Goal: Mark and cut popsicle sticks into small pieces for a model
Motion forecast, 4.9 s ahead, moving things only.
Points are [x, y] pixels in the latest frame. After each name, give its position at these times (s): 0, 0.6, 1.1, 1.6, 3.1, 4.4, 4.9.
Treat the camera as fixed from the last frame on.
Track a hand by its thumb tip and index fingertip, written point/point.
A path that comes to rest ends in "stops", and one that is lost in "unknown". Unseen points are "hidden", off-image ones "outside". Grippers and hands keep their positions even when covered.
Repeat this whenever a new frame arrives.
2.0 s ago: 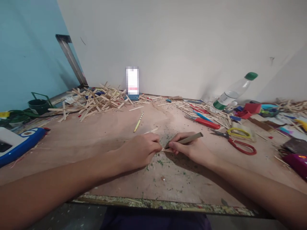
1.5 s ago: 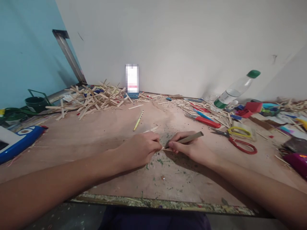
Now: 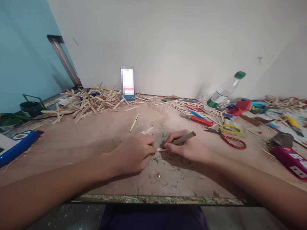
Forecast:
wooden-handled carving knife: [180, 141] [182, 143] [192, 137] [190, 137] [185, 147] hidden [182, 152]
wooden popsicle stick: [159, 150] [158, 159] [163, 152] stops
left hand: [152, 152]/[152, 159] [158, 159]/[164, 151] [163, 168]/[169, 144] stops
right hand: [164, 147]/[168, 151] [169, 156]/[165, 153] [178, 147]/[177, 147] [186, 139]/[186, 142] [178, 149]/[173, 151] unknown

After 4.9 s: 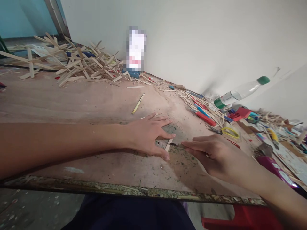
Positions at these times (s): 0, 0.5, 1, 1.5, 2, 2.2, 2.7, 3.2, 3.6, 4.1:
wooden-handled carving knife: [196, 149] [196, 149] [195, 149] [196, 153] [194, 155] [196, 156] [196, 150] stops
right hand: [191, 149]/[176, 146] [189, 148]/[176, 146] [191, 147]/[176, 144] [190, 152]/[179, 147] [198, 157]/[181, 147] [196, 155]/[180, 146] [190, 148]/[179, 145] [189, 146]/[177, 144] [189, 146]/[177, 145] [192, 148]/[178, 144]

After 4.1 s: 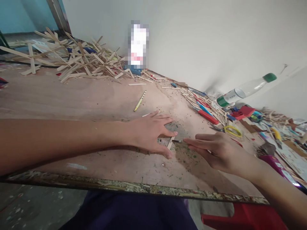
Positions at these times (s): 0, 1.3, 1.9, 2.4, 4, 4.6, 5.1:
wooden-handled carving knife: [198, 147] [209, 152] [202, 151] [197, 149] [200, 146] [204, 129] [203, 126]
left hand: [172, 159]/[176, 134] [172, 134]/[173, 138] [175, 160]/[174, 138] [174, 160]/[174, 137] [174, 161]/[174, 139] [173, 151]/[174, 135] [169, 149]/[175, 136]
right hand: [195, 146]/[180, 143] [203, 152]/[190, 149] [196, 151]/[183, 149] [193, 149]/[180, 146] [196, 147]/[182, 148] [200, 127]/[191, 126] [199, 123]/[191, 120]

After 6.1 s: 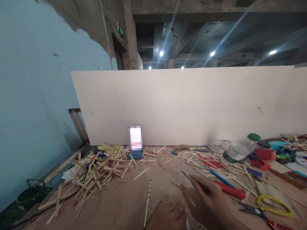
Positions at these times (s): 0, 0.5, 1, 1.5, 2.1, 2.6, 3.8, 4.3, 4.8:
wooden-handled carving knife: [197, 185] [199, 179] [198, 173] [195, 182] [193, 184] [191, 184] [191, 186] [188, 187] [191, 190]
wooden popsicle stick: [187, 216] [183, 196] [181, 199] [179, 196] [179, 197] stops
left hand: [186, 228]/[186, 214] [188, 209]/[184, 190] [184, 212]/[180, 186] [184, 207]/[179, 186] [184, 206]/[180, 187] [184, 208]/[178, 189] stops
right hand: [191, 184]/[186, 181] [195, 174]/[187, 170] [187, 172]/[191, 175] [186, 182]/[184, 186] [183, 188]/[184, 193] [184, 186]/[185, 195] [186, 191]/[182, 191] [184, 189]/[181, 190] [185, 193]/[183, 194]

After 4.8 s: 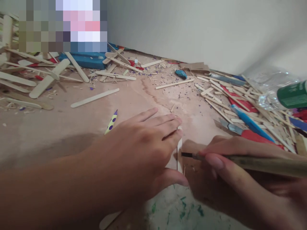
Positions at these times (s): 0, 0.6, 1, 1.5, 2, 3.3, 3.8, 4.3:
wooden-handled carving knife: [249, 163] [239, 154] [236, 155] [238, 156] [234, 155] [263, 152] [251, 157] [241, 166]
left hand: [191, 178]/[185, 136] [191, 177]/[185, 137] [190, 177]/[186, 138] [192, 177]/[181, 140] [192, 171]/[181, 138] [190, 178]/[183, 136] stops
right hand: [212, 159]/[208, 161] [214, 153]/[206, 155] [213, 152]/[207, 156] [215, 154]/[210, 153] [209, 157]/[202, 157] [233, 145]/[230, 140] [212, 157]/[202, 165] [210, 164]/[199, 164]

